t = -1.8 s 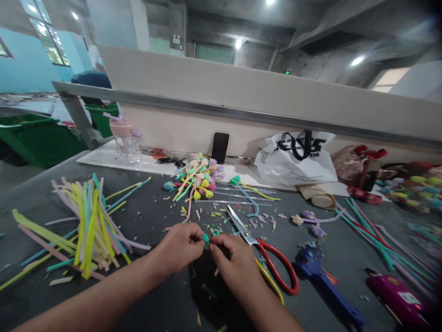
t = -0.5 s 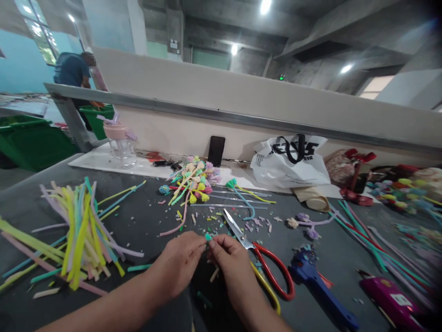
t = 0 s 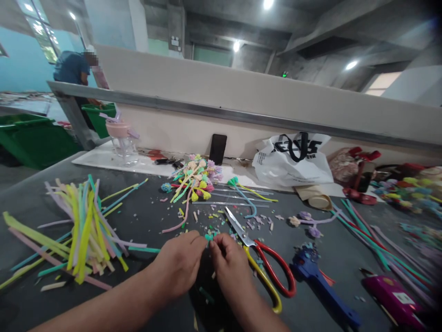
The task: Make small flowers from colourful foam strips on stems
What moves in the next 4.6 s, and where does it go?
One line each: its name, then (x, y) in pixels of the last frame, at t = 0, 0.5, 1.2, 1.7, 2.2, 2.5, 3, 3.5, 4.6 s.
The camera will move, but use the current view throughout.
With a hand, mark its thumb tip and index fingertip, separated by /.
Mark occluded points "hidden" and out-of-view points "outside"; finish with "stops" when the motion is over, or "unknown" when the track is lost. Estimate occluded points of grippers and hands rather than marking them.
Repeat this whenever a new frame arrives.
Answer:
teal fuzzy craft strip: (209, 238) (199, 260) (213, 239) (214, 236) (208, 243) (208, 241) (211, 243) (218, 242) (221, 234)
left hand: (199, 251)/(205, 258) (198, 256)/(199, 264) (206, 239)/(205, 252) (208, 246)/(213, 250) (207, 246)/(203, 259) (207, 241)/(199, 257) (207, 238)/(206, 248) (201, 231)/(203, 241) (207, 257)/(221, 249)
right hand: (211, 242)/(210, 251) (210, 259)/(205, 268) (218, 246)/(217, 250) (215, 242)/(216, 248) (211, 248)/(212, 257) (210, 247)/(213, 259) (212, 244)/(209, 238) (227, 241)/(223, 239) (223, 233)/(221, 221)

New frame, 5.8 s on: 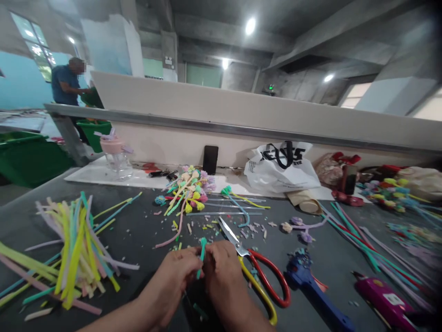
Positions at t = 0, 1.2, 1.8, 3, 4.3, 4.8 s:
teal fuzzy craft strip: (202, 251) (202, 248) (194, 256) (209, 247) (205, 254) (200, 256)
left hand: (204, 267)/(198, 274) (199, 260)/(193, 263) (198, 239)/(195, 250) (189, 247)/(200, 236) (198, 256)/(205, 263) (190, 252)/(193, 262)
right hand: (208, 253)/(205, 262) (209, 249)/(204, 255) (202, 257)/(197, 261) (214, 254)/(210, 245) (207, 257)/(206, 247) (202, 257)/(198, 248)

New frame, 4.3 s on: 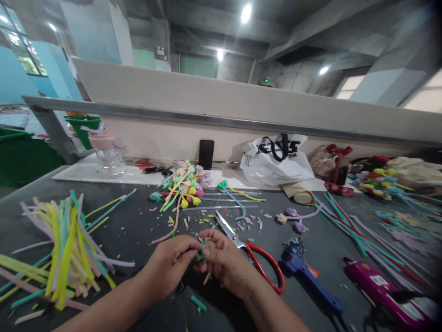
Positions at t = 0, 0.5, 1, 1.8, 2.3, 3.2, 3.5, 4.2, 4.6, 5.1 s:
teal fuzzy craft strip: (202, 248) (197, 250) (195, 252) (194, 253) (196, 257) (198, 252) (196, 254) (201, 259) (199, 256) (200, 262)
left hand: (194, 251)/(202, 258) (187, 247)/(190, 256) (189, 246)/(192, 254) (186, 244)/(189, 252) (180, 249)/(180, 262) (192, 251)/(193, 259) (188, 255)/(189, 262) (189, 257)/(184, 266) (184, 252)/(182, 261) (191, 259)/(187, 273)
right hand: (204, 251)/(203, 241) (199, 251)/(194, 243) (195, 250)/(198, 248) (196, 256)/(201, 254) (200, 262)/(201, 263) (196, 260)/(197, 246) (199, 259)/(191, 255) (207, 265)/(201, 267) (206, 260)/(201, 262) (201, 270)/(199, 270)

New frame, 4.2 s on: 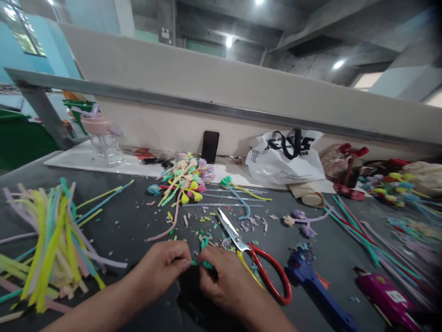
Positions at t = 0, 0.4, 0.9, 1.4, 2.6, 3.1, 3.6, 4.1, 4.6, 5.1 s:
teal fuzzy craft strip: (202, 264) (199, 260) (200, 268) (200, 275) (195, 269) (194, 267) (194, 269) (194, 271) (193, 273) hidden
left hand: (188, 262)/(181, 272) (183, 255)/(180, 266) (190, 264)/(185, 279) (193, 274)/(180, 283) (186, 267)/(181, 279) (189, 270)/(189, 277) (187, 278)/(187, 289) (180, 293)/(179, 307) (183, 274)/(180, 285) (179, 285)/(173, 297)
right hand: (207, 270)/(201, 273) (207, 265)/(201, 268) (200, 277)/(198, 277) (203, 284)/(203, 287) (202, 270)/(194, 281) (206, 272)/(196, 273) (201, 279)/(196, 281) (207, 293)/(199, 296) (201, 281)/(196, 280) (198, 294)/(197, 299)

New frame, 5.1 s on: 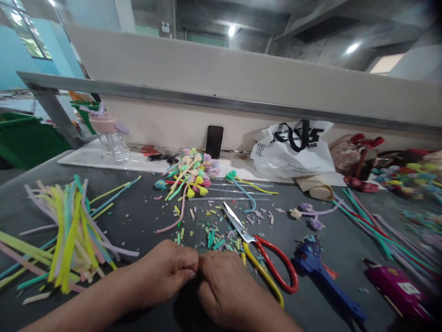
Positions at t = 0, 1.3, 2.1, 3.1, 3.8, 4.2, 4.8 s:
teal fuzzy craft strip: hidden (198, 257) hidden (204, 240) (236, 220) (225, 234) (217, 246)
left hand: (189, 272)/(184, 283) (197, 259)/(195, 271) (195, 275)/(187, 289) (189, 252)/(191, 256) (221, 220)/(229, 217) (224, 232)/(227, 234) (216, 246)/(216, 249)
right hand: (206, 281)/(206, 285) (201, 256)/(207, 275) (200, 277)/(209, 288) (208, 239)/(201, 253) (238, 218)/(234, 226) (227, 231)/(226, 245) (218, 248)/(216, 265)

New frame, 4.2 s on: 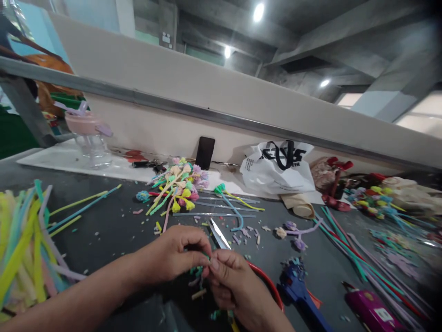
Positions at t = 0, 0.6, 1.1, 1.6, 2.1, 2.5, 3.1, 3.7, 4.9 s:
teal fuzzy craft strip: (209, 261) (199, 276) (202, 266) (196, 266) (198, 264) (197, 268) (205, 269) (206, 261) (200, 272)
left hand: (208, 258)/(211, 261) (198, 276)/(197, 280) (200, 267)/(199, 275) (194, 262)/(196, 270) (198, 268)/(198, 274) (195, 270)/(186, 276) (202, 271)/(193, 277) (207, 267)/(202, 269) (196, 265)/(205, 267)
right hand: (211, 258)/(209, 274) (200, 280)/(196, 300) (199, 265)/(199, 281) (198, 264)/(198, 281) (199, 264)/(199, 280) (196, 269)/(195, 286) (205, 272)/(206, 289) (208, 266)/(212, 285) (206, 276)/(204, 294)

